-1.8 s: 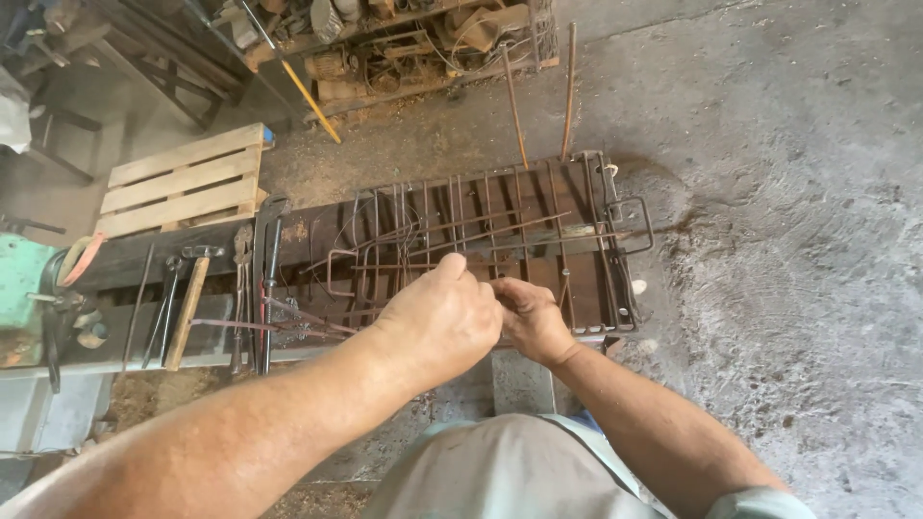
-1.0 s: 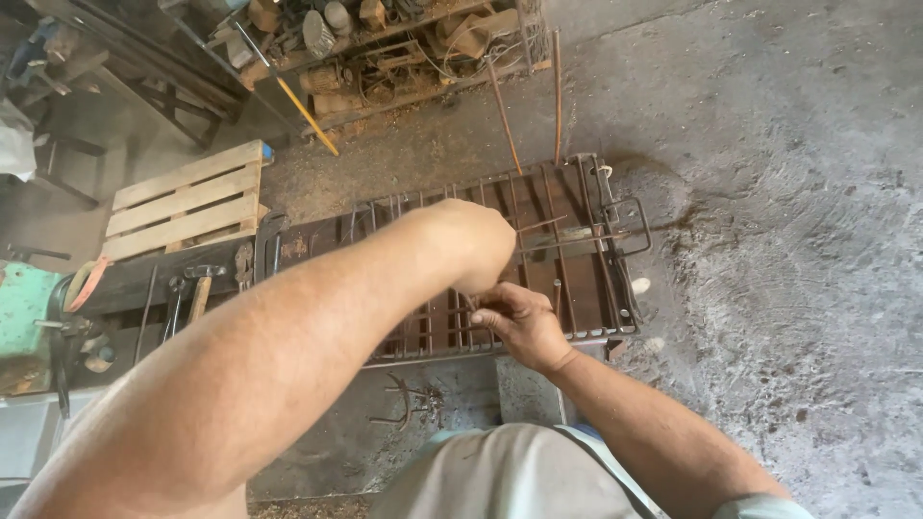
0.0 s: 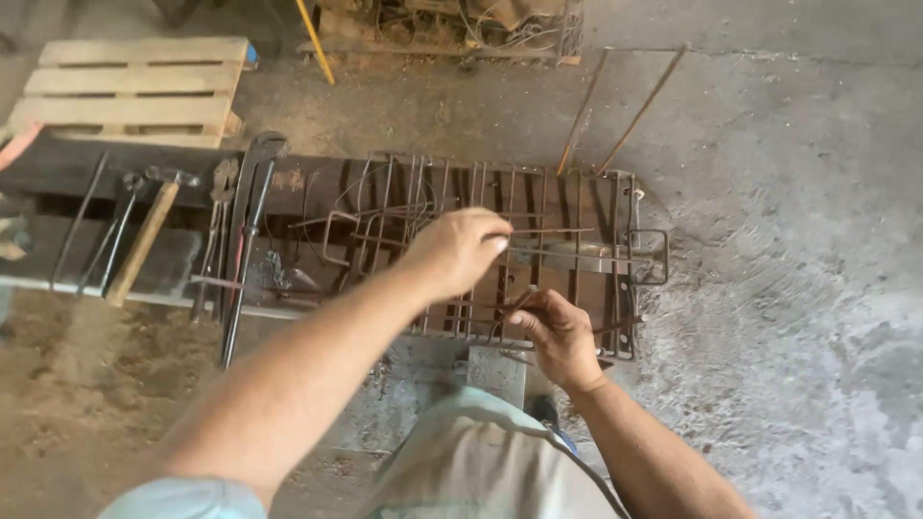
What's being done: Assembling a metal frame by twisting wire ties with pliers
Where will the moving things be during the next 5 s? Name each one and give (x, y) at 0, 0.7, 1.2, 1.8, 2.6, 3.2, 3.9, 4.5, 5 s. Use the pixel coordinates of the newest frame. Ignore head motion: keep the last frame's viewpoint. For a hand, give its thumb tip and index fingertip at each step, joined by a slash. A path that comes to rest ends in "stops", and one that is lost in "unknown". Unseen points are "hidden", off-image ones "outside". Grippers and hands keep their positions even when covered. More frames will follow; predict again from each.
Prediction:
short thin wire tie: (509, 298) (498, 310) (504, 326) (508, 324) (502, 327) (496, 330) (510, 329) (504, 333) (501, 332)
left hand: (501, 247)/(510, 245) (493, 316)/(497, 299) (503, 346)/(502, 359) (512, 347)/(514, 369) (510, 344)/(522, 345) (496, 350)/(509, 365) (510, 360)/(517, 381) (525, 363)/(532, 387) (522, 365)/(528, 385)
right hand: (503, 318)/(508, 307) (505, 316)/(508, 301) (503, 321)/(508, 308) (511, 319)/(522, 315) (498, 349)/(496, 317) (509, 330)/(498, 319) (514, 328)/(511, 313) (514, 333)/(505, 330) (501, 336)/(505, 322)

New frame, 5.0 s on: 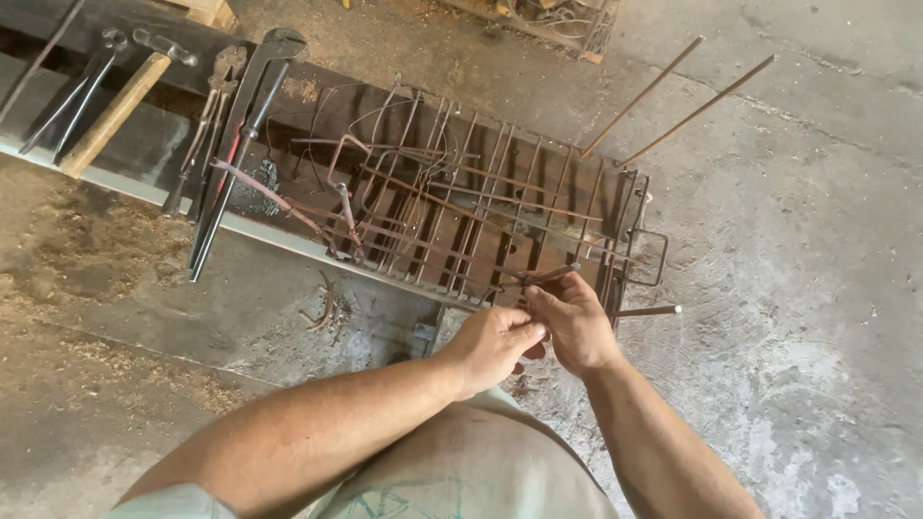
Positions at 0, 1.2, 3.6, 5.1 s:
long black pincer pliers: (79, 91) (79, 91) (16, 187) (489, 367)
short thin wire tie: (526, 290) hidden hidden (552, 288)
left hand: (544, 324)/(543, 345) (500, 354)/(498, 371) (24, 230)/(30, 240) (496, 396)/(474, 411)
right hand: (527, 293)/(530, 282) (526, 317)/(523, 296) (500, 290)/(505, 255) (569, 294)/(552, 282)

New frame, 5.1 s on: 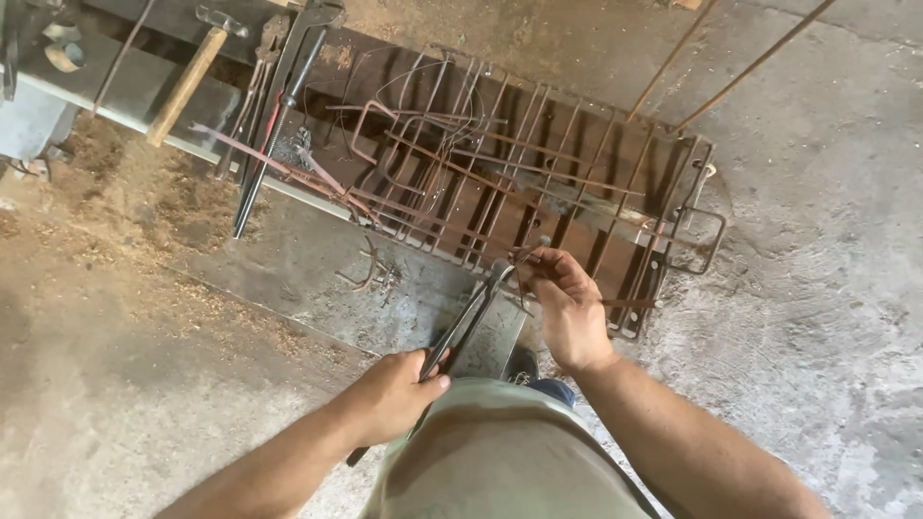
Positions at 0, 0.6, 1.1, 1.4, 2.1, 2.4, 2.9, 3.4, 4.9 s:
long black pincer pliers: (448, 346) (470, 340) (461, 343) (459, 338) (430, 331) (430, 324) (416, 310) (391, 315) (311, 350)
rusty metal grill frame with legs: (531, 192) (531, 192) (531, 192) (531, 192) (520, 187) (509, 183) (501, 179) (495, 175) (472, 190)
left hand: (448, 377)/(416, 389) (456, 376)/(429, 400) (462, 373)/(443, 399) (469, 375)/(456, 380) (476, 356)/(475, 359) (483, 350)/(478, 347) (480, 335)/(477, 334) (474, 364)/(476, 369) (447, 404)/(442, 409)
right hand: (538, 278)/(520, 263) (542, 284)/(523, 264) (538, 275)/(522, 268) (535, 265)/(522, 280) (526, 261)/(513, 262) (526, 265)/(509, 258) (521, 257)/(507, 254) (527, 260)/(511, 252) (484, 352)/(469, 309)

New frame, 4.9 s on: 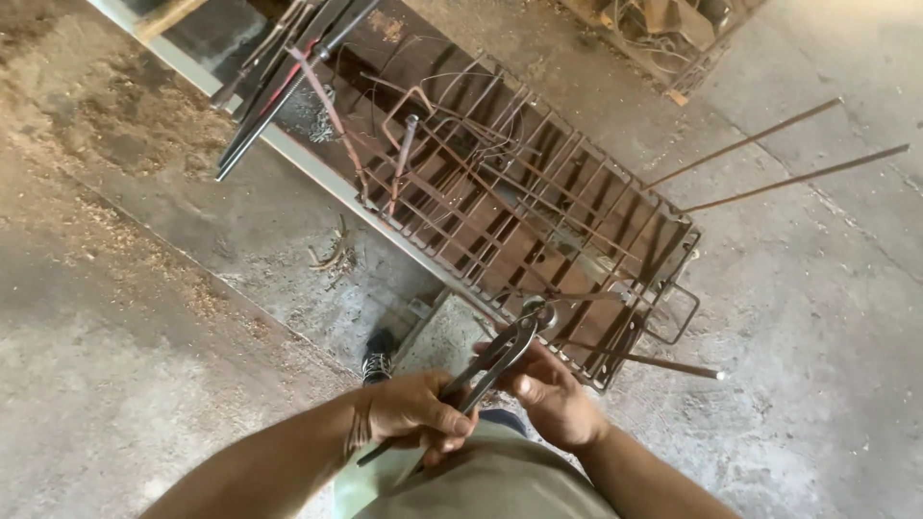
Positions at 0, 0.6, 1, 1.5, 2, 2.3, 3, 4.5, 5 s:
long black pincer pliers: (476, 378) (484, 369) (488, 369) (487, 366) (485, 362) (486, 361) (486, 367) (488, 358) (487, 352)
rusty metal grill frame with legs: (528, 221) (528, 221) (528, 221) (528, 221) (509, 231) (504, 228) (525, 222) (525, 220) (516, 216)
left hand: (465, 430)/(454, 434) (465, 405)/(468, 400) (474, 409)/(473, 402) (464, 410)/(459, 407) (462, 397)/(461, 407) (468, 397)/(463, 403) (477, 407)/(473, 379) (480, 381)/(470, 383) (476, 373)/(475, 370)
right hand: (523, 387)/(493, 333) (486, 357)/(493, 343) (500, 360)/(499, 346) (572, 323)/(550, 312) (578, 303)/(564, 283) (573, 294)/(558, 294) (582, 288)/(554, 302) (575, 290)/(575, 332) (561, 286)/(542, 325)

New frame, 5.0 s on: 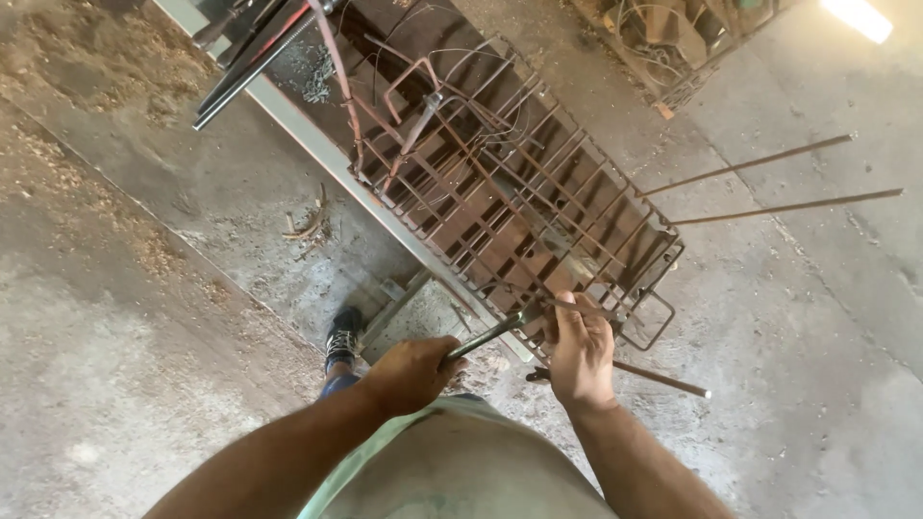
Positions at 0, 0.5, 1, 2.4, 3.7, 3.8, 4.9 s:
long black pincer pliers: (473, 343) (470, 346) (469, 346) (459, 383) (461, 366) (460, 366) (462, 351)
left hand: (460, 363)/(459, 360) (460, 361)/(454, 359) (461, 363)/(453, 363) (445, 423)/(450, 437) (445, 456)/(432, 385) (440, 450)/(427, 379) (428, 389)/(434, 389)
right hand: (564, 286)/(539, 322) (557, 296)/(536, 335) (553, 301)/(532, 336) (474, 371)/(464, 353) (462, 336)/(441, 364) (465, 331)/(438, 365) (575, 306)/(536, 322)

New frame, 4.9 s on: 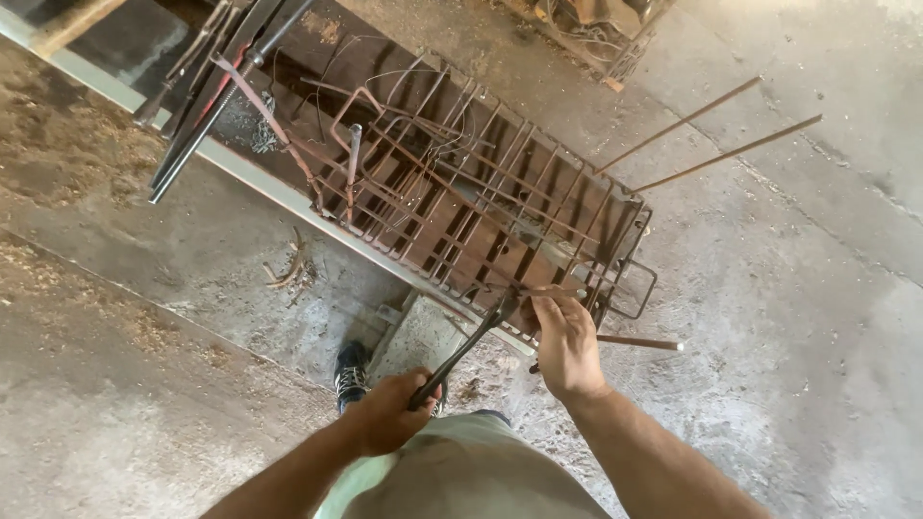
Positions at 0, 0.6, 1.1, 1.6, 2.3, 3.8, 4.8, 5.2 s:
long black pincer pliers: (453, 359) (446, 356) (447, 358) (449, 353) (456, 371) (377, 375) (301, 326) (303, 319)
rusty metal grill frame with legs: (483, 206) (471, 202) (467, 202) (474, 207) (482, 208) (551, 225) (455, 156) (461, 159)
left hand: (427, 403)/(434, 402) (426, 390)/(432, 396) (431, 389)/(440, 386) (438, 384)/(427, 398) (430, 422)/(454, 451) (368, 421)/(378, 415) (263, 346)/(287, 340) (263, 337)/(284, 336)
right hand: (545, 292)/(513, 316) (534, 307)/(519, 325) (534, 294)/(520, 330) (541, 295)/(524, 323) (546, 306)/(550, 300) (552, 344)/(564, 299) (500, 280)/(515, 276) (493, 296)/(531, 268)

